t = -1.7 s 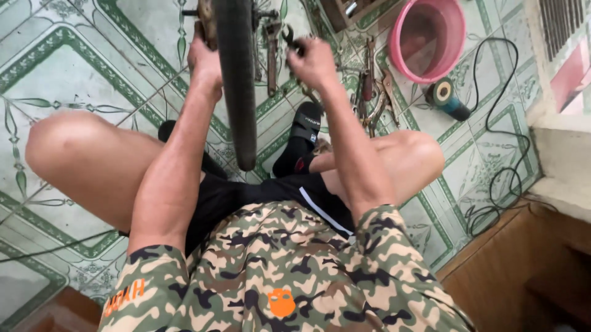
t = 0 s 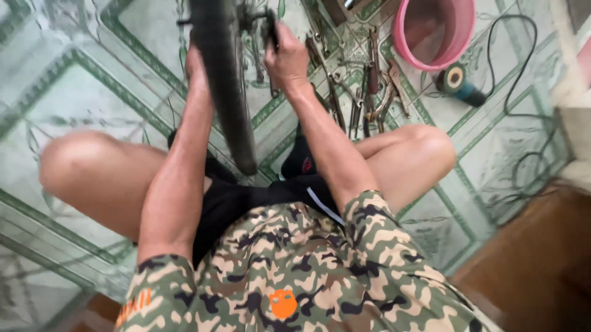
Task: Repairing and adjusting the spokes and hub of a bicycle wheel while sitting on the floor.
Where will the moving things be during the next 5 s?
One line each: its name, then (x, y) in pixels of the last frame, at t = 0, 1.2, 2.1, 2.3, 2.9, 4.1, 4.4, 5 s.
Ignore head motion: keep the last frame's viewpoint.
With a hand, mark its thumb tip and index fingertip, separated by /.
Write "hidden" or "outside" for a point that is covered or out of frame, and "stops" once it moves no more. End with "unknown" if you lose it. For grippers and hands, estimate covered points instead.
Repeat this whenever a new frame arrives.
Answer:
bicycle wheel with black tire: (224, 65) (251, 62) (246, 69) (233, 72) (194, 55) (256, 67) (241, 75) (209, 78)
rusty locking pliers: hidden (212, 30) (212, 37) (207, 35) (197, 29) (224, 35) (211, 37) (218, 40)
dark open-end wrench: (273, 41) (297, 16) (288, 21) (280, 45) (279, 50) (297, 23) (304, 33) (321, 55)
left hand: (231, 44)/(205, 31) (239, 43)/(211, 28) (242, 47)/(216, 31) (210, 37)/(221, 39) (223, 56)/(210, 41) (254, 47)/(232, 29) (231, 41)/(223, 33) (228, 57)/(232, 52)
right hand: (268, 34)/(271, 22) (291, 32)/(296, 21) (285, 35)/(290, 31) (280, 42)/(286, 39) (279, 55)/(277, 48) (295, 23)/(293, 25) (304, 35)/(313, 33) unknown

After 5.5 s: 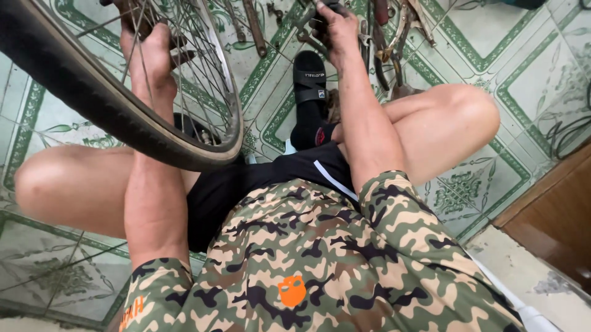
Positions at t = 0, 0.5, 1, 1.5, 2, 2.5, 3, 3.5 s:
bicycle wheel with black tire: (143, 66) (132, 72) (160, 65) (217, 41) (213, 48) (201, 47) (195, 46) (171, 67)
rusty locking pliers: (137, 15) (143, 20) (147, 6) hidden hidden hidden hidden hidden
dark open-end wrench: (321, 14) (297, 1) outside hidden hidden hidden hidden hidden
left hand: (165, 30)/(145, 6) (172, 38)/(158, 22) (164, 27)/(147, 7) (147, 22)/(151, 15) (149, 18)/(169, 17) outside outside (178, 14)/(173, 11)
right hand: (321, 4)/(320, 4) outside outside unknown

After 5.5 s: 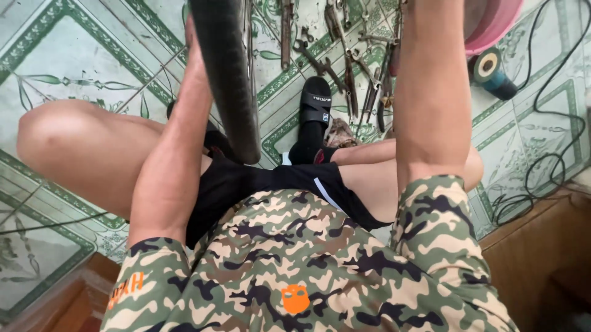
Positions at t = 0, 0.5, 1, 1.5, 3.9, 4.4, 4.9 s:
bicycle wheel with black tire: (227, 60) (248, 60) (246, 59) (236, 63) (238, 51) (239, 57) (242, 53)
dark open-end wrench: hidden hidden (313, 7) (300, 52) hidden hidden hidden
left hand: (201, 2)/(217, 18) outside/(220, 13) (197, 24)/(213, 33) (190, 10)/(207, 18) (203, 17)/(229, 14) (211, 27)/(232, 28) (212, 17)/(233, 20)

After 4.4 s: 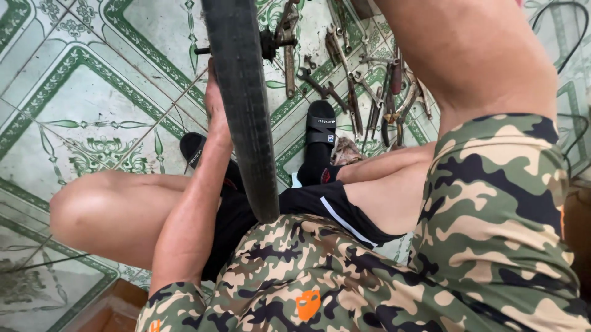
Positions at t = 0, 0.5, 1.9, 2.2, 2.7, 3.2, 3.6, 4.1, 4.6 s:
bicycle wheel with black tire: (242, 88) (245, 83) (252, 75) (273, 75) (258, 83) (229, 103) (235, 97) (278, 87) (277, 86)
rusty locking pliers: hidden hidden (218, 37) (229, 39) (224, 45) (226, 47) (227, 48) (229, 49) (233, 49)
dark open-end wrench: hidden hidden (322, 61) (316, 60) (304, 67) (284, 55) (290, 74) (328, 67) (327, 44)
left hand: (213, 61)/(234, 60) (213, 50)/(234, 53) (251, 54)/(227, 32) (260, 57)/(231, 40) (261, 62)/(231, 37) (209, 69)/(218, 72) (224, 79)/(211, 60) (251, 68)/(220, 41) (255, 68)/(226, 38)

